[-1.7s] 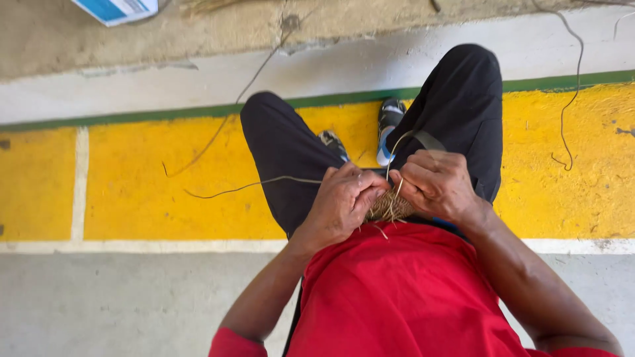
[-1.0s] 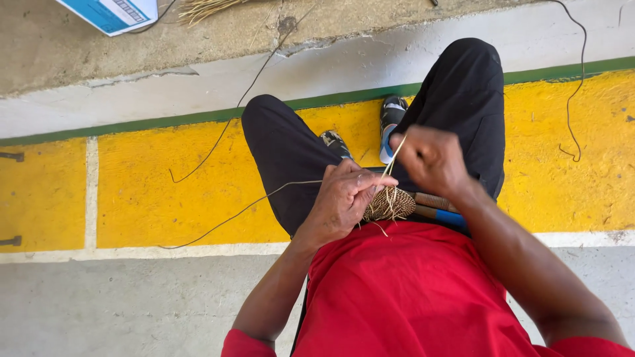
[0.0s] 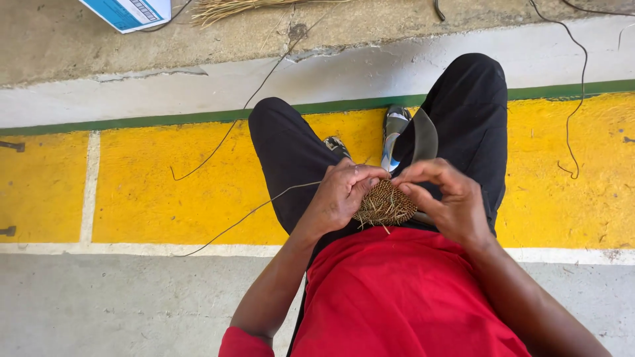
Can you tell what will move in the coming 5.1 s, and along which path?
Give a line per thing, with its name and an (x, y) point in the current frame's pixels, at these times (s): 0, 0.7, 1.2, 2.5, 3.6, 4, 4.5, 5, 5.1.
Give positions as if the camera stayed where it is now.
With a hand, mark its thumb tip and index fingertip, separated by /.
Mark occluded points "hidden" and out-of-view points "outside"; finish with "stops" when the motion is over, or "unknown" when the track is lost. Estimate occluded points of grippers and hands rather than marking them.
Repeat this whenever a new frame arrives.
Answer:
small round woven fiber piece: (384, 201) (381, 203) (380, 202) (394, 209) (391, 201) (387, 202) (386, 203) stops
thin pale weaving strand: (427, 124) (429, 133) (424, 147) (402, 131) (431, 125) (432, 132) (432, 137) (433, 149) (433, 164)
left hand: (378, 178)/(385, 173) (382, 177)/(390, 171) (380, 178)/(390, 170) (389, 193)/(400, 187) (383, 174)/(393, 169) (381, 175)/(392, 169) (383, 178)/(393, 171) (385, 182)/(396, 174) (385, 183)/(396, 175)
right hand: (406, 188)/(409, 174) (396, 187)/(399, 180) (388, 191)/(393, 182) (402, 115)/(415, 130) (407, 184)/(411, 176) (398, 189)/(400, 179) (396, 189)/(401, 180) (396, 191)/(403, 185) (394, 192)/(401, 185)

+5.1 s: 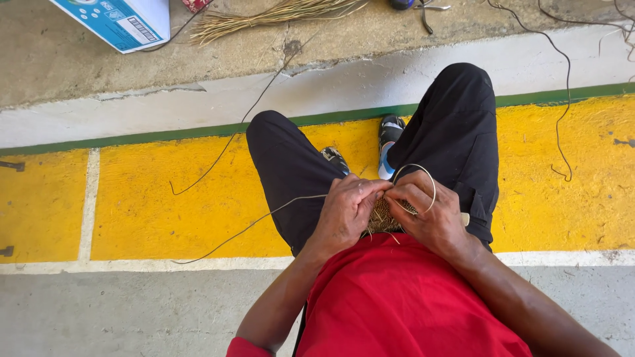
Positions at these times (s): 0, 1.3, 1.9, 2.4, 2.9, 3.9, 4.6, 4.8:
small round woven fiber piece: (383, 213) (391, 210) (399, 215) (381, 205) (373, 220) (372, 218) (387, 205) (386, 204)
thin pale weaving strand: (425, 170) (411, 149) (403, 133) (431, 141) (444, 244) (454, 250) (433, 175) (448, 153)
left hand: (380, 189)/(389, 181) (385, 193)/(394, 189) (391, 200)/(400, 195) (374, 196)/(382, 182) (356, 233)/(347, 225) (370, 232)/(357, 224) (374, 191)/(386, 180) (368, 184)/(396, 171)
right hand: (389, 197)/(395, 191) (404, 170)/(395, 163) (422, 51)/(434, 79) (400, 204)/(397, 190) (401, 243)/(398, 222) (394, 245)/(400, 227) (460, 165)/(456, 179) (494, 189)/(479, 184)

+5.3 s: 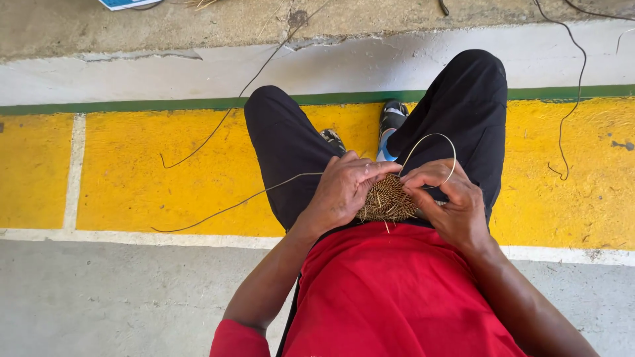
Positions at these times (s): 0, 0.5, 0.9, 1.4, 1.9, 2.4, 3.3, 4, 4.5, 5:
thin pale weaving strand: (440, 135) (439, 151) (435, 140) (428, 145) (414, 256) (423, 173) (433, 121) (434, 142) (432, 150) (428, 145)
left hand: (369, 180)/(396, 165) (371, 182)/(398, 166) (384, 179)/(382, 179) (381, 184)/(380, 182) (382, 198)/(384, 194) (390, 191)/(392, 188) (382, 182)/(398, 175) (379, 184)/(398, 171) (382, 187)/(396, 173) (387, 185)/(388, 184)
right hand: (405, 192)/(409, 185) (397, 187)/(404, 179) (395, 189)/(404, 183) (395, 194)/(401, 187) (399, 197)/(393, 190) (400, 166)/(399, 169) (450, 202)/(453, 186) (407, 187)/(414, 179) (401, 195)/(407, 187) (399, 193)/(405, 188)

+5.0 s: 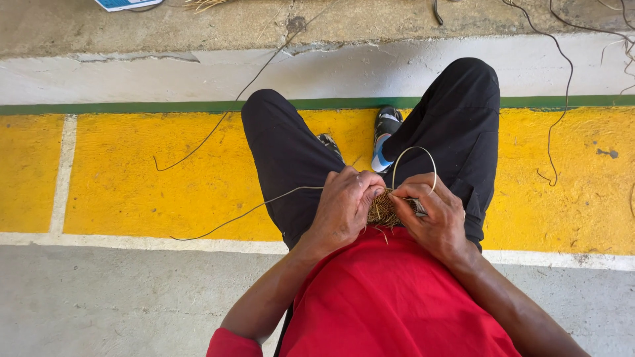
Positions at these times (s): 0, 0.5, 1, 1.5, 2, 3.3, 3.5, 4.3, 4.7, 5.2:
small round woven fiber piece: (381, 209) (379, 211) (388, 221) (385, 214) (387, 208) (389, 204) (386, 204) (385, 206) (381, 213) (361, 220)
thin pale weaving strand: (423, 149) (416, 156) (428, 263) (399, 180) (400, 190) (414, 128) (422, 152) (426, 157) (425, 222) (405, 273)
left hand: (383, 188)/(383, 187) (379, 188)/(379, 187) (380, 213)/(377, 203) (379, 198)/(380, 196) (382, 192)/(383, 190) (381, 179)/(392, 176) (380, 179)/(393, 174) (385, 186)/(397, 177) (370, 209)/(387, 187) (367, 239)/(348, 230)
right hand: (394, 196)/(400, 191) (391, 199)/(397, 193) (398, 202)/(391, 192) (406, 159)/(402, 159) (401, 171)/(383, 168) (421, 200)/(424, 181) (405, 201)/(406, 191) (397, 195)/(406, 188) (401, 219)/(402, 205) (389, 237)/(393, 229)

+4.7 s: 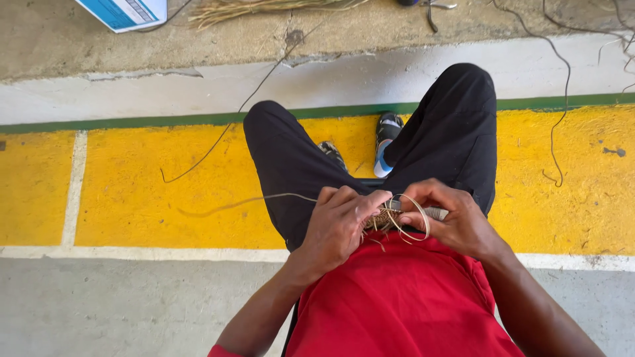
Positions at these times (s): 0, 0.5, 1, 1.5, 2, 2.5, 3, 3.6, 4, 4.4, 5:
small round woven fiber piece: (381, 215) (362, 222) (382, 223) (390, 218) (398, 213) (392, 200) (393, 204) (392, 205) (391, 206) (385, 198) (389, 203)
thin pale weaving strand: (426, 223) (407, 275) (409, 264) (409, 174) (408, 166) (432, 147) (431, 146) (430, 168) (432, 158) (425, 141) (422, 152)
left hand: (370, 211)/(386, 189) (368, 241)/(349, 232) (377, 229)/(373, 216) (391, 212)/(391, 205) (398, 194)/(399, 193) (388, 171)/(400, 170) (389, 174)/(403, 170) (390, 182)/(404, 174) (387, 183)/(398, 174) (378, 170)/(383, 162) (387, 179)/(388, 179)
right hand: (402, 221)/(403, 206) (391, 239)/(394, 231) (393, 223)/(382, 212) (427, 127)/(419, 120) (413, 141)/(428, 158) (474, 132)/(462, 126) (413, 185)/(416, 178) (399, 194)/(405, 186) (411, 192)/(418, 185) (427, 187)/(433, 180) (403, 193)/(406, 187)

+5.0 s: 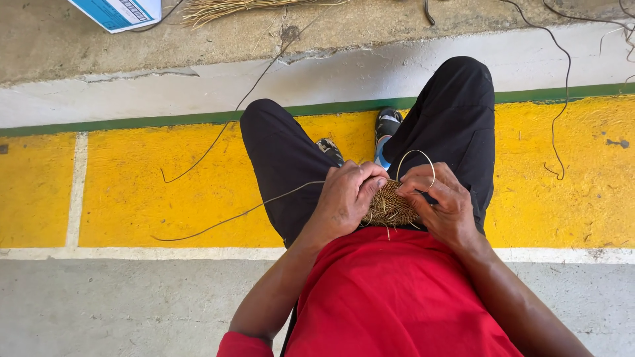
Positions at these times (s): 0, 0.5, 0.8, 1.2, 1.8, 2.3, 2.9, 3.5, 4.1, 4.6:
small round woven fiber piece: (388, 203) (387, 205) (388, 209) (384, 209) (366, 223) (380, 223) (383, 213) (387, 206) (382, 209) (381, 208)
thin pale weaving strand: (420, 152) (418, 153) (424, 159) (422, 163) (400, 268) (390, 270) (391, 177) (422, 172) (419, 162) (417, 170)
left hand: (385, 179)/(387, 179) (386, 182)/(387, 182) (391, 189)/(389, 187) (383, 193)/(385, 187) (368, 235)/(359, 230) (369, 226)/(369, 215) (369, 203)/(381, 196) (383, 202)/(386, 195) (379, 191)/(390, 183) (379, 188)/(391, 181)
right hand: (401, 193)/(404, 187) (401, 194)/(403, 187) (401, 197)/(405, 189) (395, 201)/(400, 194) (383, 238)/(391, 229) (393, 218)/(381, 206) (414, 162)/(405, 159) (433, 145)/(429, 169) (404, 205)/(410, 193) (396, 200)/(401, 192)

